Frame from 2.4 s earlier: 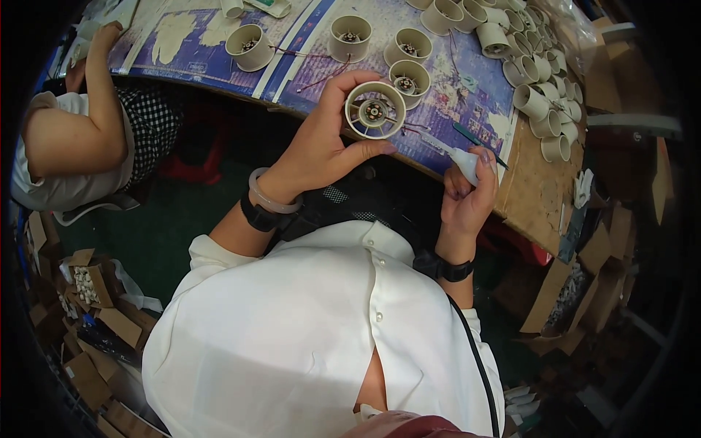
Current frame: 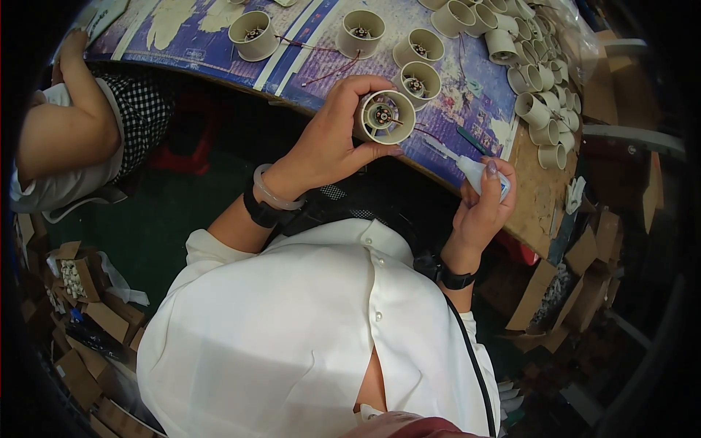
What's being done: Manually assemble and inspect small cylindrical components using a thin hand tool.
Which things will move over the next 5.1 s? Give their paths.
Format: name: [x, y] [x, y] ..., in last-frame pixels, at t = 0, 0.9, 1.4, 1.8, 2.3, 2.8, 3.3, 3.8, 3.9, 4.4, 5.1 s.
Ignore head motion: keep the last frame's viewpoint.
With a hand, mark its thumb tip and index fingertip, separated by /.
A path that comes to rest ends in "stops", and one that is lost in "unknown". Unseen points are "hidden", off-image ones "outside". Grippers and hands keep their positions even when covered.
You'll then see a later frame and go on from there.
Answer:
white glue bottle with thin nozzle: hidden [491, 174] [491, 178] [473, 167] [466, 168] [465, 169] [465, 170] [468, 173] [469, 173] [471, 176] [475, 176]
cream cylindrical motor housing: [386, 116] [258, 39] [239, 37] stops
cream cylindrical motor housing: [359, 34] [359, 34] [356, 39] [344, 87] [365, 104] [378, 114] stops
left hand: [396, 154]/[386, 90] [272, 53]/[258, 13] [347, 60]/[369, 20] [359, 120]/[351, 57] [383, 151]/[372, 72] [391, 157]/[380, 81] [391, 161]/[382, 88] stops

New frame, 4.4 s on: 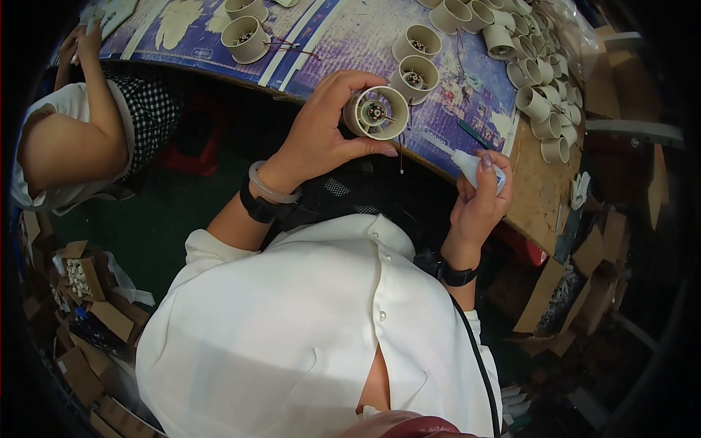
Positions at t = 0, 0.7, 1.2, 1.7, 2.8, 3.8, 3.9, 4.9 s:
white glue bottle with thin nozzle: [472, 169] [475, 168] [494, 165] [502, 153] [491, 135] [474, 131] stops
cream cylindrical motor housing: [378, 112] [378, 112] [358, 98] [280, 35] [279, 24] stops
cream cylindrical motor housing: [415, 79] [415, 79] [415, 79] [415, 79] [371, 45] [384, 73] [383, 74] [380, 82]
right hand: [486, 158]/[481, 152] [489, 158]/[483, 153] [509, 162]/[497, 150] [514, 145]/[502, 134] [507, 130]/[495, 119] [492, 120]/[478, 115] stops

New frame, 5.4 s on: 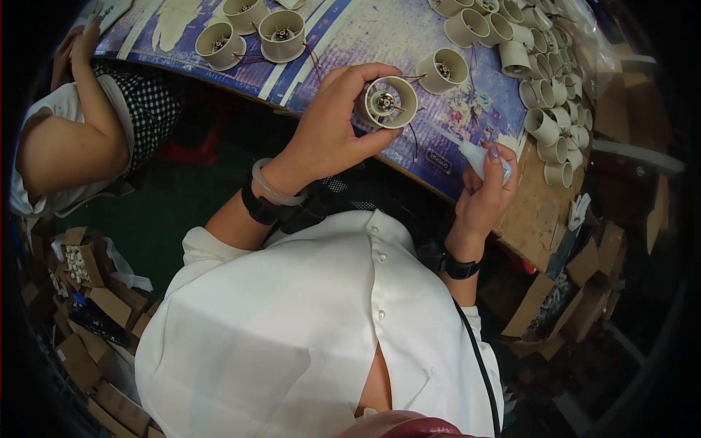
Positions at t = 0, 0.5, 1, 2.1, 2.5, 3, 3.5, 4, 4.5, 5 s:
white glue bottle with thin nozzle: [479, 159] [478, 160] [481, 163] [519, 183] [526, 193] [519, 189] [521, 192] [519, 191] [514, 184] [510, 179]
cream cylindrical motor housing: [389, 103] [389, 104] [389, 106] [330, 41] stops
cream cylindrical motor housing: [442, 70] [442, 70] [442, 70] [442, 70] [447, 102] [442, 110] [437, 104] [439, 109] [437, 118] [428, 116]
left hand: [392, 131]/[393, 74] [391, 133]/[395, 76] [391, 132]/[398, 79] [430, 76]/[465, 53] [445, 128]/[462, 79] [439, 144]/[456, 85] [437, 140]/[451, 76] [435, 144]/[455, 82] [429, 146]/[458, 93] [421, 143]/[444, 89]
right hand: [494, 148]/[486, 143] [494, 149]/[488, 144] [495, 151]/[489, 147] [525, 174]/[514, 165] [530, 182]/[521, 175] [524, 179]/[511, 170] [525, 181]/[513, 172] [522, 179]/[511, 170] [519, 173]/[509, 165] [515, 171]/[507, 163]

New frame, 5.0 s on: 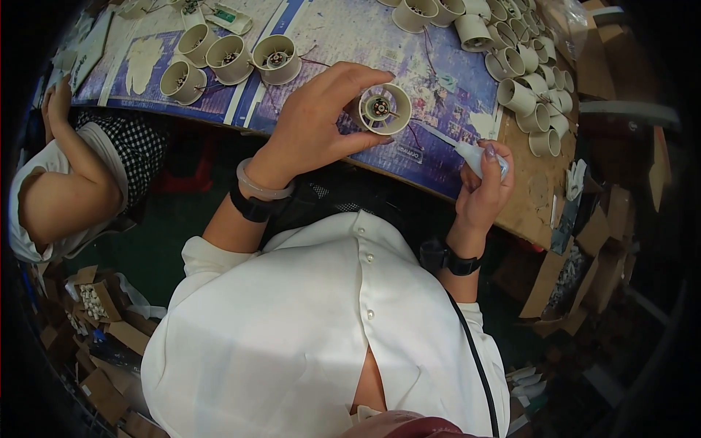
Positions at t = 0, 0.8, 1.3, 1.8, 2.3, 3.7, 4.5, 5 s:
white glue bottle with thin nozzle: [475, 158] [477, 156] [478, 156] [524, 169] [521, 172] [537, 189] stops
cream cylindrical motor housing: [182, 81] [182, 81] [182, 81] [182, 81] [182, 81] [185, 49] [183, 23] [148, 60]
cream cylindrical motor housing: [197, 44] [197, 44] [197, 44] [197, 44] [197, 44] [197, 44] outside [170, 10]
cream cylindrical motor housing: [229, 59] [229, 59] [229, 59] [229, 59] [229, 59] [229, 59] [194, 14] [167, 53]
cream cylindrical motor housing: [276, 59] [276, 59] [276, 59] [276, 59] [276, 59] [276, 59] outside [184, 19]
cream cylindrical motor housing: [382, 109] [382, 113] [381, 114] [352, 113] [290, 66] [270, 54] [247, 15] [215, 16]
left hand: [381, 139]/[390, 79] [378, 137]/[390, 85] [377, 138]/[389, 85] [354, 135]/[353, 85] [302, 85]/[283, 46] [197, 54]/[154, 33] [195, 29]/outside [162, 63]/[137, 43]
right hand: [490, 148]/[481, 142] [490, 144]/[484, 140] [492, 143]/[485, 140] [531, 178]/[518, 146] [516, 176]/[519, 163] [269, 76]/[278, 17] [245, 44]/outside [220, 53]/outside

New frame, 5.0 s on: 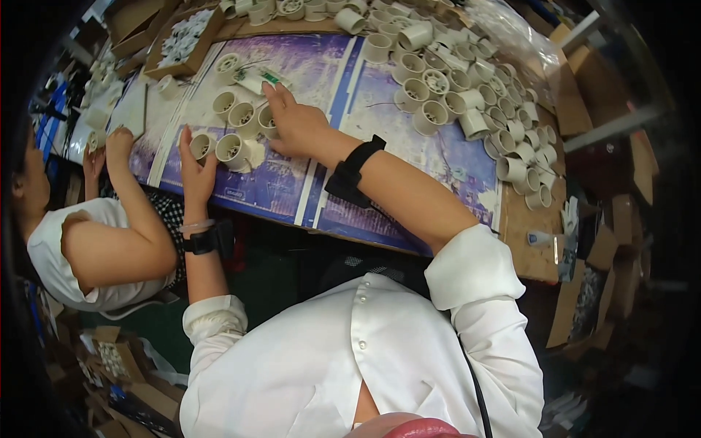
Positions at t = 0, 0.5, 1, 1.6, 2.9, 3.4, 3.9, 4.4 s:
cream cylindrical motor housing: [377, 47] [377, 47] [384, 54] [378, 133] [416, 182] [408, 180] [415, 175] [438, 193]
cream cylindrical motor housing: hidden [528, 181] [528, 181] [528, 181] [494, 186] [483, 189] stops
cream cylindrical motor housing: [538, 197] [538, 197] [538, 197] [530, 195] [507, 174] [476, 188] [476, 188] hidden
left hand: [215, 152]/[188, 127] [337, 111]/[328, 69] [403, 42]/[393, 18] [389, 147]/[389, 111] [423, 197]/[426, 165] [418, 201]/[415, 165] [429, 195]/[418, 158] [429, 161]/[448, 173]
right hand: [273, 153]/[268, 89] [408, 241]/[404, 209] [482, 274]/[486, 251] [533, 203]/[539, 170] [496, 168]/[509, 156] [488, 204]/[491, 191] [478, 221]/[479, 211] [460, 203]/[468, 184]

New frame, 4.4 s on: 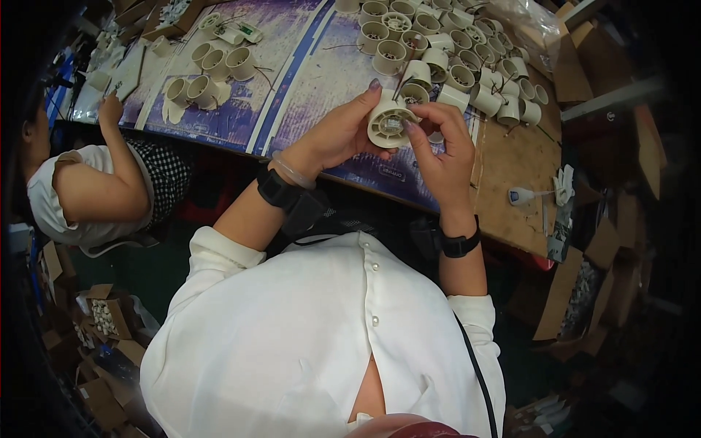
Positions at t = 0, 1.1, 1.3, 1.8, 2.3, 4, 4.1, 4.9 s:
cream cylindrical motor housing: [391, 123] [392, 105] [389, 101] [385, 112] [380, 112] [365, 131] [372, 132] [374, 138]
left hand: [372, 84]/[404, 103] [388, 108]/[394, 78] [388, 114]/[391, 78] [383, 134]/[396, 87] [381, 133]/[389, 89] [377, 153]/[386, 114] [379, 154]/[389, 115] [380, 155]/[387, 121]
right hand: [409, 127]/[415, 106] [397, 128]/[400, 119] [398, 128]/[401, 122] [416, 111]/[418, 102] [410, 125]/[416, 119] [395, 144]/[398, 139] [398, 143]/[399, 140] [394, 149]/[397, 144]

